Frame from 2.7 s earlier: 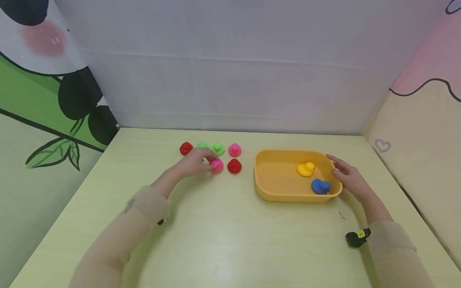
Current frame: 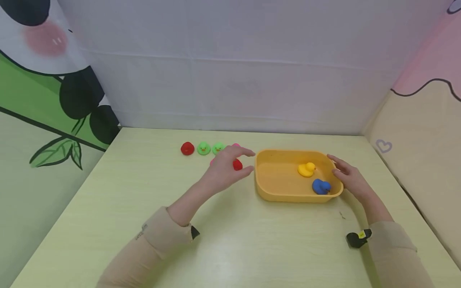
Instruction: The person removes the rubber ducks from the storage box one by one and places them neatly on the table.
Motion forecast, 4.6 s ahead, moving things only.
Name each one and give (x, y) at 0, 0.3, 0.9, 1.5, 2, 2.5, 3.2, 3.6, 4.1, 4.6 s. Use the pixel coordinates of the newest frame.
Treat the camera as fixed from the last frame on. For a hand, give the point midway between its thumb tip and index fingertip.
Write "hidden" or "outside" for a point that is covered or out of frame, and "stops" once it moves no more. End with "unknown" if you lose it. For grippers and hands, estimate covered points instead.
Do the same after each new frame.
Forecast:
blue rubber duck: (321, 187) (321, 187) (321, 187) (321, 187) (321, 187) (321, 187) (323, 181) (321, 181) (315, 181) (313, 181)
left hand: (247, 161) (264, 160) (290, 166) (303, 171) (311, 173) (317, 177) (317, 180) (316, 180) (313, 180) (310, 181)

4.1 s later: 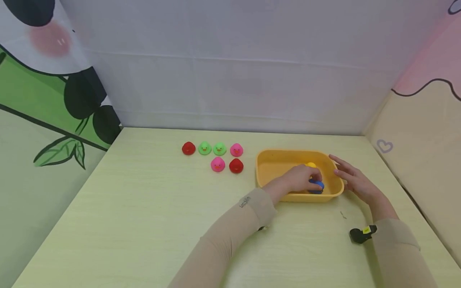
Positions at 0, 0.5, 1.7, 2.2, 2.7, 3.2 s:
blue rubber duck: (317, 187) (315, 187) (303, 182) (299, 178) (293, 173) (282, 168)
left hand: (314, 186) (312, 187) (300, 179) (296, 176) (291, 171) (280, 166)

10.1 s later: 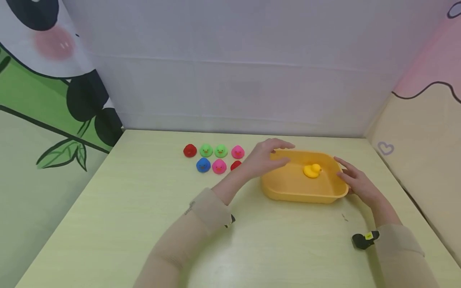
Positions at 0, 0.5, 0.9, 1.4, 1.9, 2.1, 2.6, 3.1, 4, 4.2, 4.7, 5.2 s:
yellow rubber duck: (312, 171) (312, 171) (312, 171) (312, 171) (312, 171) (312, 171) (312, 172) (311, 174) (308, 181) (309, 182) (308, 181) (305, 177)
left hand: (285, 153) (298, 158) (307, 165) (307, 170) (310, 171) (309, 171) (304, 172) (305, 175) (306, 180) (307, 180) (307, 179) (304, 174)

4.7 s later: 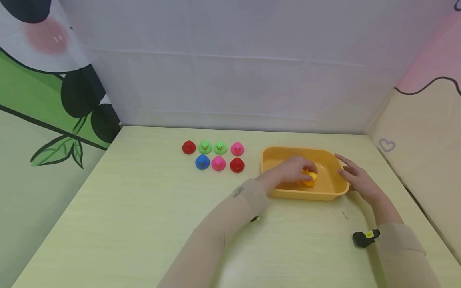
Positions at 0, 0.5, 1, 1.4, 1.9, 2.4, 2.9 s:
yellow rubber duck: (309, 178) (307, 174) (306, 170) (304, 166) (301, 167) (287, 164) (268, 157)
left hand: (308, 176) (305, 172) (305, 168) (303, 165) (299, 165) (284, 161) (263, 154)

